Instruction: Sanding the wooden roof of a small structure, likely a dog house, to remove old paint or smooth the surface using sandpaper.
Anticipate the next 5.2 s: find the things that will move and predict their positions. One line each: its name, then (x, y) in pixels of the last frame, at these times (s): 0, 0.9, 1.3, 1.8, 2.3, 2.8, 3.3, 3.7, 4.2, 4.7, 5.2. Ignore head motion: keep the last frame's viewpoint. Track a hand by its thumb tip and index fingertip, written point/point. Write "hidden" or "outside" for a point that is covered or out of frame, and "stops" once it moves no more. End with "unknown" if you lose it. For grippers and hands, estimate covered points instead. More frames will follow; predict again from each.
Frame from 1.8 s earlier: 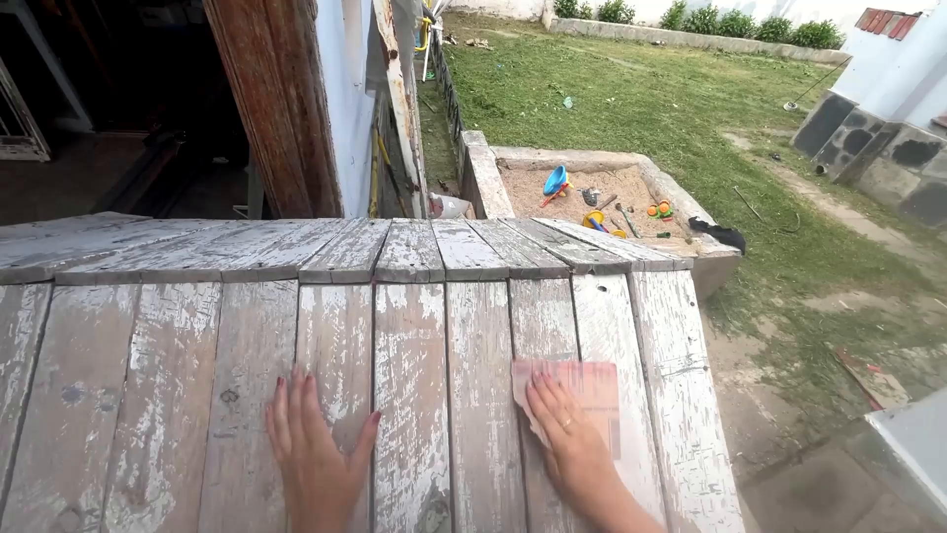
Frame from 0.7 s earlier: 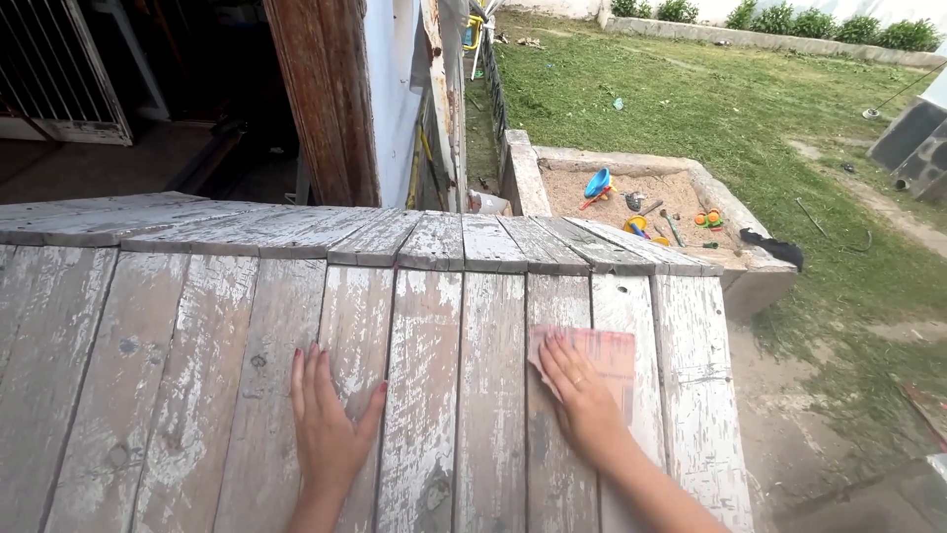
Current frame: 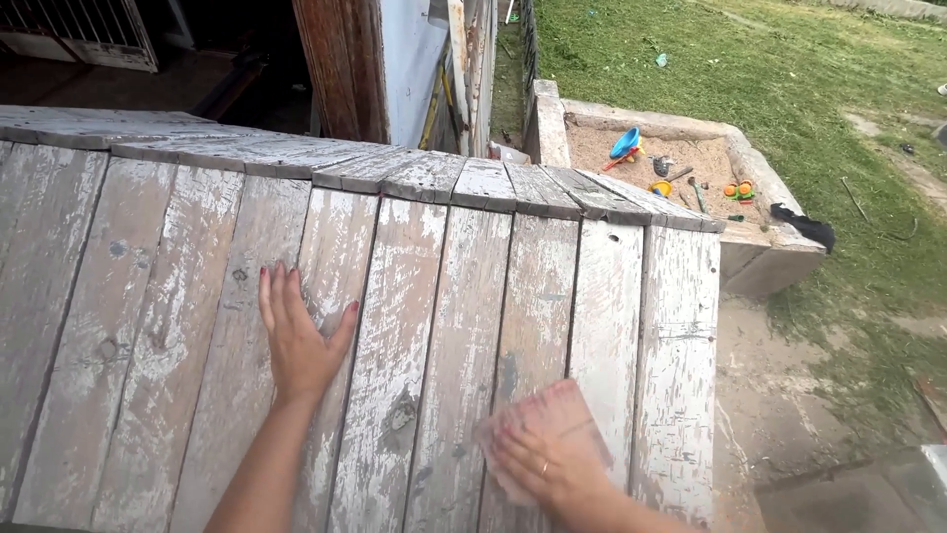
pinkish sandpaper sheet: (545, 440) (536, 415) (454, 409) (543, 405) (617, 400) (614, 372) (617, 292) (619, 281) (620, 279) (622, 307) (627, 378)
left hand: (354, 305)/(292, 268) (342, 302)/(279, 278) (327, 301)/(266, 279) (327, 305)/(273, 281) (331, 303)/(278, 278) (331, 302)/(282, 280) stops
right hand: (541, 491)/(499, 453) (532, 467)/(493, 432) (474, 451)/(409, 435) (548, 431)/(501, 393) (573, 403)/(579, 362) (580, 382)/(576, 339) (578, 293)/(576, 262) (581, 283)/(577, 252) (583, 278)/(580, 242) (592, 323)/(580, 285) (594, 400)/(585, 352)

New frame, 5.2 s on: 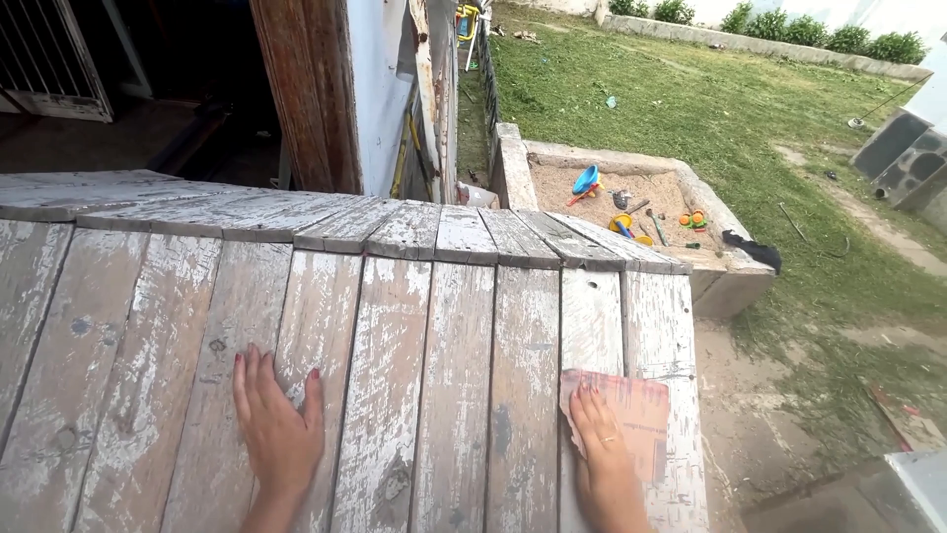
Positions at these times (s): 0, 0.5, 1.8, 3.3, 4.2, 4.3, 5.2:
pinkish sandpaper sheet: (616, 420) (602, 441) (609, 448) outside outside outside (626, 456)
left hand: (314, 373)/(267, 352) (314, 370)/(269, 349) (309, 376)/(259, 354) (315, 378)/(275, 351) (317, 377)/(278, 352) (319, 378)/(282, 352) outside/(571, 500)
right hand: (585, 445)/(573, 398) (583, 469)/(559, 419) (581, 478)/(567, 419) outside outside outside (573, 415)/(590, 378)

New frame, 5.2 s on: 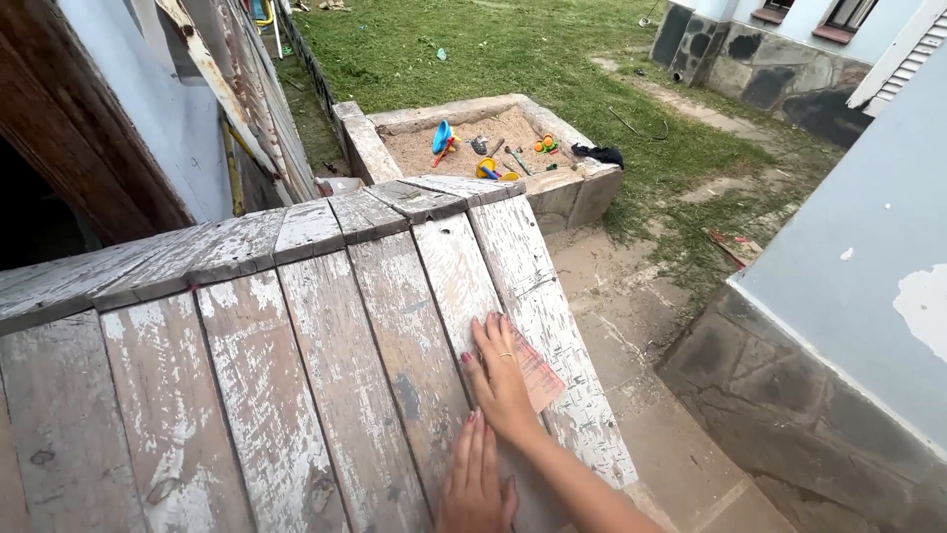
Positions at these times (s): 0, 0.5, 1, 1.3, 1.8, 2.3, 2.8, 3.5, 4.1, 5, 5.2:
pinkish sandpaper sheet: (522, 370) (508, 367) (500, 350) (472, 299) (472, 327) (467, 302) (470, 302) (467, 305) (482, 345) (442, 271) (463, 296)
left hand: (507, 474)/(488, 428) (520, 413)/(510, 374) (528, 372)/(505, 338) (508, 316)/(493, 282) (485, 360)/(498, 316) (474, 340)/(492, 290) (485, 331)/(494, 290) (474, 340)/(492, 294) (488, 375)/(503, 316) (448, 312)/(458, 262) (464, 343)/(486, 290)
right hand: (466, 355)/(473, 316) (571, 381)/(555, 361) (586, 394)/(570, 386) (575, 396)/(561, 389) (559, 403)/(551, 394) (572, 395)/(560, 390) (572, 399)/(561, 389) (573, 400)/(563, 394) (575, 404)/(561, 396) (566, 404)/(557, 398) (556, 405)/(552, 399)

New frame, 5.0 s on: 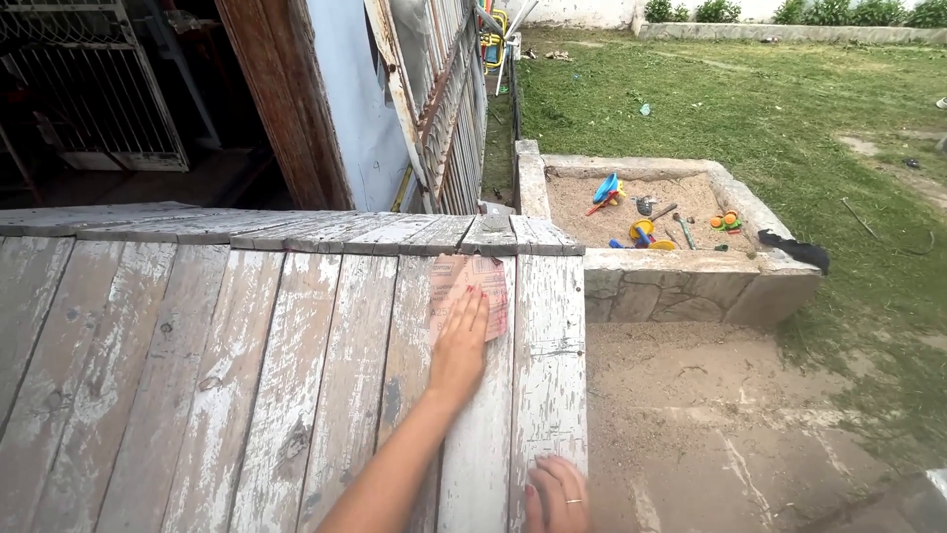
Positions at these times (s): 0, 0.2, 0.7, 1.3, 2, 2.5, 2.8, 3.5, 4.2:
pinkish sandpaper sheet: (469, 299) (479, 330) (472, 370) (472, 379) (456, 410) (443, 531) (442, 520) (445, 501) (474, 464)
left hand: (460, 339)/(487, 296) (462, 374)/(502, 333) (450, 408)/(492, 370) (463, 433)/(496, 387) (447, 456)/(480, 412) outside/(465, 526) outside/(448, 527) outside (311, 513)/(285, 473)
right hand: (532, 484)/(529, 474) (528, 482)/(524, 472) (531, 485)/(531, 466) (534, 488)/(534, 467) (528, 488)/(532, 465) (533, 493)/(535, 470) outside outside/(411, 496) (423, 497)/(448, 452)

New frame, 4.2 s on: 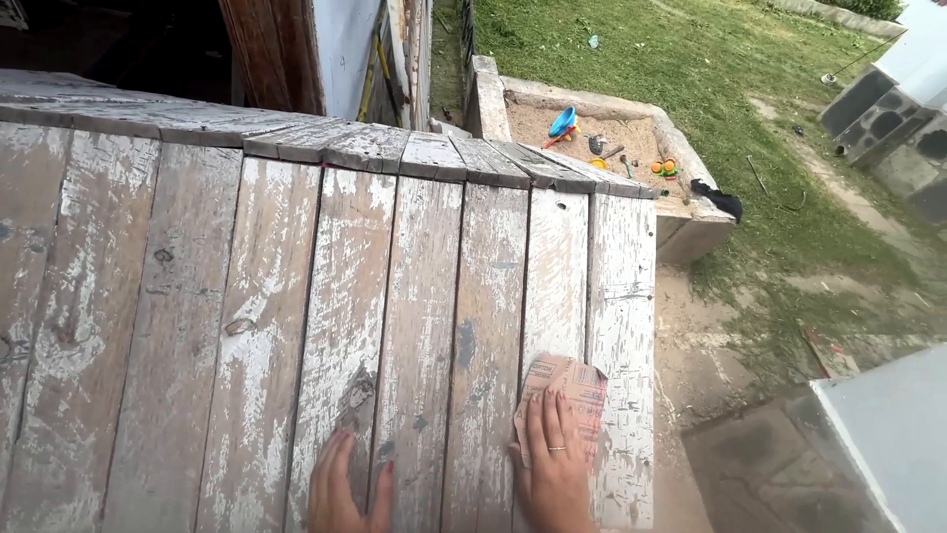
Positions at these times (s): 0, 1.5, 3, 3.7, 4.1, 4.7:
pinkish sandpaper sheet: (561, 410) (567, 423) (564, 447) (584, 412) (583, 370) (570, 481)
left hand: (392, 470)/(350, 431) (369, 432)/(318, 404) (376, 433)/(322, 404) stops
right hand: (508, 444)/(531, 399) (540, 467)/(525, 427) (527, 482)/(525, 444) (525, 455)/(546, 407) (544, 406)/(541, 368) (559, 516)/(532, 494)

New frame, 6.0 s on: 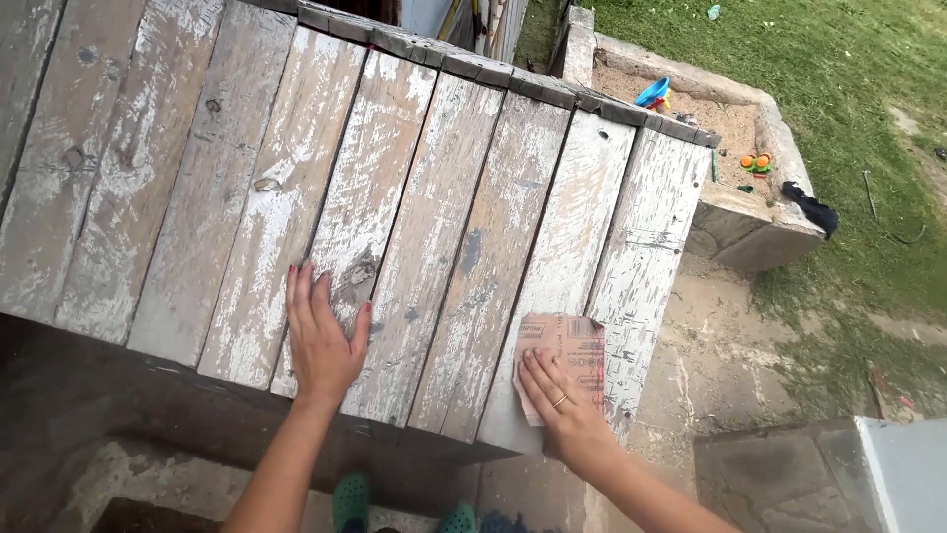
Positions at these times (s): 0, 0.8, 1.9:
pinkish sandpaper sheet: (561, 366) (542, 400) (558, 317)
left hand: (364, 305)/(324, 272) (358, 297)/(309, 275) (356, 299)/(303, 269)
right hand: (555, 420)/(522, 372) (546, 445)/(518, 433) (499, 331)/(521, 287)

